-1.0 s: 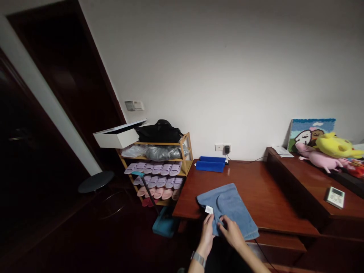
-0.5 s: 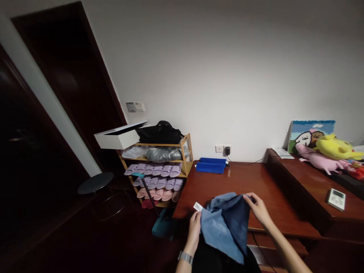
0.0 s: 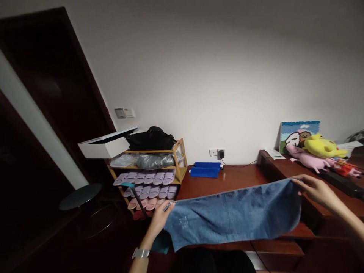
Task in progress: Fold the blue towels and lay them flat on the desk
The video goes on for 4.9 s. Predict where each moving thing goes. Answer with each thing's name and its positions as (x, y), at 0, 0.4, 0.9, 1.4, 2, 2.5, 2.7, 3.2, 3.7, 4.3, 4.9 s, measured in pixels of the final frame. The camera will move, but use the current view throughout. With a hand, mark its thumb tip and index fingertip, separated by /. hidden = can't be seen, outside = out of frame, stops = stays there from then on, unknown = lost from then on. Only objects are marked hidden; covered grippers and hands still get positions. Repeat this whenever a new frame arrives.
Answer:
gray-blue towel with white tag: (234, 216) (226, 214) (231, 176) (226, 204) (227, 207) (227, 204) stops
left hand: (175, 203)/(175, 205) (177, 188)/(180, 188) (174, 182)/(177, 181) (177, 225)/(184, 220) (178, 214)/(182, 215) (191, 191)/(191, 187) (193, 194)/(194, 190) (186, 189)/(188, 187) (187, 186)/(187, 182) (193, 190)/(194, 186) (192, 191)/(191, 186)
right hand: (293, 181)/(291, 180) (288, 182)/(285, 182) (286, 177)/(285, 176) (280, 220)/(278, 220) (278, 212)/(276, 213) (256, 196)/(256, 191) (260, 197)/(262, 192) (262, 197)/(263, 190) (262, 197)/(262, 190) (262, 196)/(262, 190) (255, 192)/(257, 188)

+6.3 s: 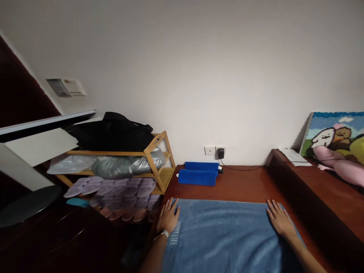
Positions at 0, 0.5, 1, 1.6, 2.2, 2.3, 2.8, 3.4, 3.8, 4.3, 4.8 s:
left hand: (177, 207)/(177, 199) (177, 208)/(177, 199) (178, 207)/(178, 198) (178, 207)/(178, 198) (178, 207)/(178, 197) (178, 207)/(178, 197) (178, 207)/(178, 198) (178, 206)/(177, 197) (177, 205)/(178, 197) (189, 247)/(192, 230) (188, 246)/(190, 230)
right hand: (268, 211)/(268, 201) (258, 210)/(259, 200) (273, 213)/(273, 202) (272, 215)/(272, 204) (271, 214)/(273, 203) (272, 215)/(271, 204) (221, 214)/(223, 201) (272, 211)/(272, 201) (270, 210)/(271, 200) (210, 246)/(212, 226) (254, 244)/(252, 227)

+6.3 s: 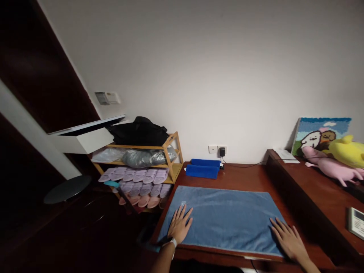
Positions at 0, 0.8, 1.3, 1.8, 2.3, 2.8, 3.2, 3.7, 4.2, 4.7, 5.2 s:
gray-blue towel with white tag: (224, 218) (224, 218) (224, 218) (226, 218) (206, 217) (189, 218) (190, 218) (188, 220) (182, 216) (225, 255) outside
right hand: (272, 231)/(269, 220) (266, 197)/(264, 192) (266, 198)/(263, 192) (269, 194)/(266, 195) (214, 174)/(212, 175) (179, 188)/(177, 189) (177, 192)/(174, 193) (176, 189)/(179, 188) (214, 175)/(213, 174) (270, 184)/(263, 182) (321, 215)/(307, 203)

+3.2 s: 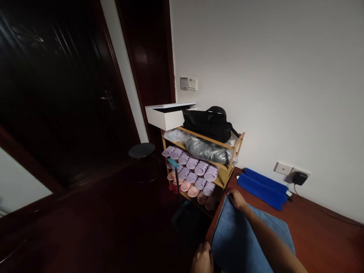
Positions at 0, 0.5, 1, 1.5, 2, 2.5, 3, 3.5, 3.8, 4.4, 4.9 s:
gray-blue towel with white tag: (246, 240) (253, 247) (288, 261) outside hidden outside (297, 270) stops
left hand: (207, 257)/(211, 248) (206, 256)/(212, 249) (246, 247)/(243, 242) outside/(320, 252) unknown
right hand: (230, 196)/(226, 195) (244, 200)/(243, 199) outside/(358, 231) unknown

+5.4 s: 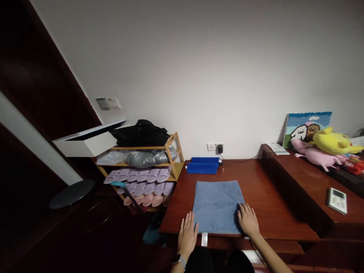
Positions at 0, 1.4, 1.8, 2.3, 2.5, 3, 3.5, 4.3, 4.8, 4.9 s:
left hand: (197, 225)/(195, 213) (200, 205)/(198, 197) (230, 199)/(229, 189) (202, 190)/(200, 184) (201, 190)/(199, 184) (202, 188)/(200, 182) (212, 186)/(210, 180) (218, 185)/(217, 177) (202, 185)/(200, 178) (201, 185)/(200, 178)
right hand: (239, 213)/(240, 205) (236, 197)/(237, 190) (236, 198)/(237, 191) (235, 198)/(237, 191) (235, 194)/(236, 187) (233, 189)/(234, 182) stops

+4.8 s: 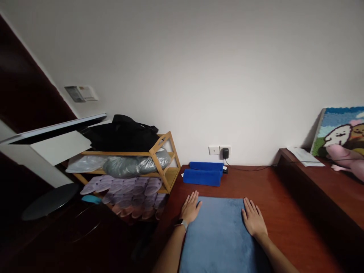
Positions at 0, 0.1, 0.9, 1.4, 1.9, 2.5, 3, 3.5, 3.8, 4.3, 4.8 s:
left hand: (201, 202)/(199, 191) (200, 201)/(199, 192) (208, 204)/(204, 194) (206, 201)/(204, 190) (204, 204)/(200, 194) (215, 234)/(213, 216) (203, 240)/(199, 223) (217, 241)/(214, 222) (245, 260)/(239, 236) (195, 252)/(190, 233) (180, 263)/(182, 242)

